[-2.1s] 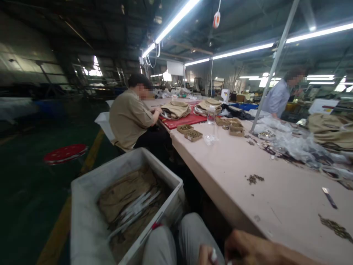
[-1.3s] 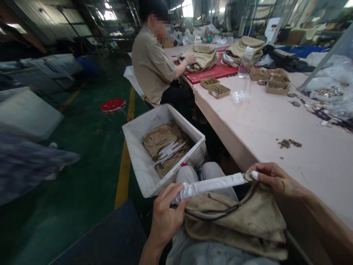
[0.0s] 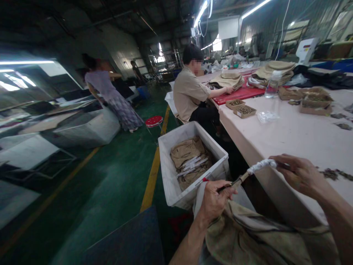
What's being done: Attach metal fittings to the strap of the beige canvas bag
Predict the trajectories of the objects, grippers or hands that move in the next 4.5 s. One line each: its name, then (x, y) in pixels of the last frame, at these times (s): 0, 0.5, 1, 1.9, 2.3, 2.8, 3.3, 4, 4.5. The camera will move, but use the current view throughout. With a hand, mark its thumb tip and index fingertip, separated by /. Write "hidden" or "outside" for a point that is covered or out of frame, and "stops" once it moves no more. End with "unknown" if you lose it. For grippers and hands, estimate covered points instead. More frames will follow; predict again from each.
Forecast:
beige canvas bag with white-wrapped strap: (259, 239) (273, 244) (277, 230) (280, 223) (278, 231) (270, 246) (272, 253) (273, 257) (278, 260)
small metal fitting: hidden hidden hidden hidden hidden (257, 196) (247, 200) hidden hidden
left hand: (234, 188)/(236, 192) (241, 195)/(242, 199) (239, 190)/(240, 194) (240, 187)/(241, 193) (240, 189)/(240, 194) (245, 200)/(246, 201) (247, 203)/(248, 204) (247, 212)/(252, 211) (244, 212)/(246, 210)
right hand: (277, 170)/(269, 161) (288, 200)/(290, 211) (329, 174)/(329, 176) (316, 177)/(319, 182) (326, 175)/(327, 168) (267, 205)/(261, 200) (255, 206)/(249, 207) (256, 209)/(253, 206) (258, 212)/(251, 206)

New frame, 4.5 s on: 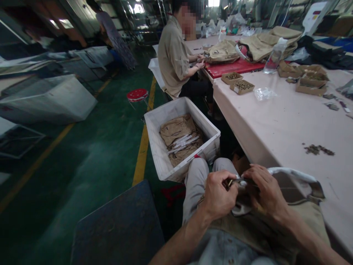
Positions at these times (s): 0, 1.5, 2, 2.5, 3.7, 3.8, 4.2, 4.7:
beige canvas bag with white-wrapped strap: (268, 227) hidden (277, 195) (261, 216) (264, 218) stops
right hand: (250, 187)/(244, 182) outside outside (261, 202)/(257, 198) (263, 201)/(257, 198) (261, 199)/(253, 194) (261, 202)/(251, 200) (258, 200)/(248, 195)

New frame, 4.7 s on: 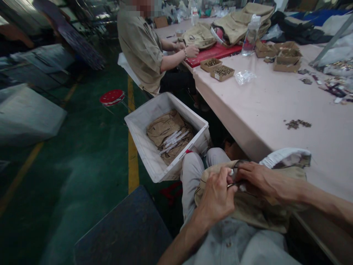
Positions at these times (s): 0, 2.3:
right hand: (248, 184)/(237, 182) (255, 119)/(252, 111)

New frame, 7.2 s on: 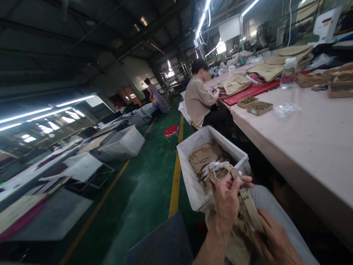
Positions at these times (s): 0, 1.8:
beige canvas bag with white-wrapped strap: (238, 221) (266, 236)
left hand: (241, 178)/(247, 179) (263, 214)/(260, 214)
right hand: (258, 233)/(249, 215) (278, 222)/(271, 231)

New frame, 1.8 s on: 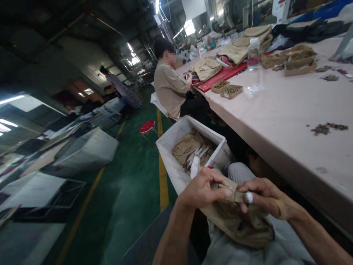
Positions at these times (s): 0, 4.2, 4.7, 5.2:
beige canvas bag with white-wrapped strap: (238, 215) hidden hidden (235, 204)
small metal fitting: hidden hidden (310, 126) (258, 182)
right hand: (247, 199)/(243, 207) (311, 136)/(310, 139) (310, 131)/(312, 134) (264, 190)/(263, 189)

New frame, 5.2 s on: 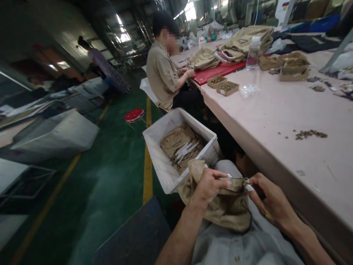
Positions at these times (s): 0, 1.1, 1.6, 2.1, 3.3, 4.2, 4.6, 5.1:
beige canvas bag with white-wrapped strap: (222, 202) (219, 200) (197, 180) (204, 179) (220, 201) (221, 201) (219, 201) (214, 194)
left hand: (232, 173)/(229, 176) (239, 189)/(235, 180) (227, 192)/(226, 182) (224, 194)/(225, 185) (238, 192)/(240, 185) (237, 195)/(240, 188) (235, 196)/(240, 190) (227, 191)/(230, 188)
right hand: (252, 189)/(251, 188) (241, 185)/(238, 183) (239, 185)/(236, 190) (242, 194)/(239, 194) (244, 191)/(243, 193) (243, 193)/(247, 196) (242, 193)/(240, 192) (244, 192)/(240, 188)

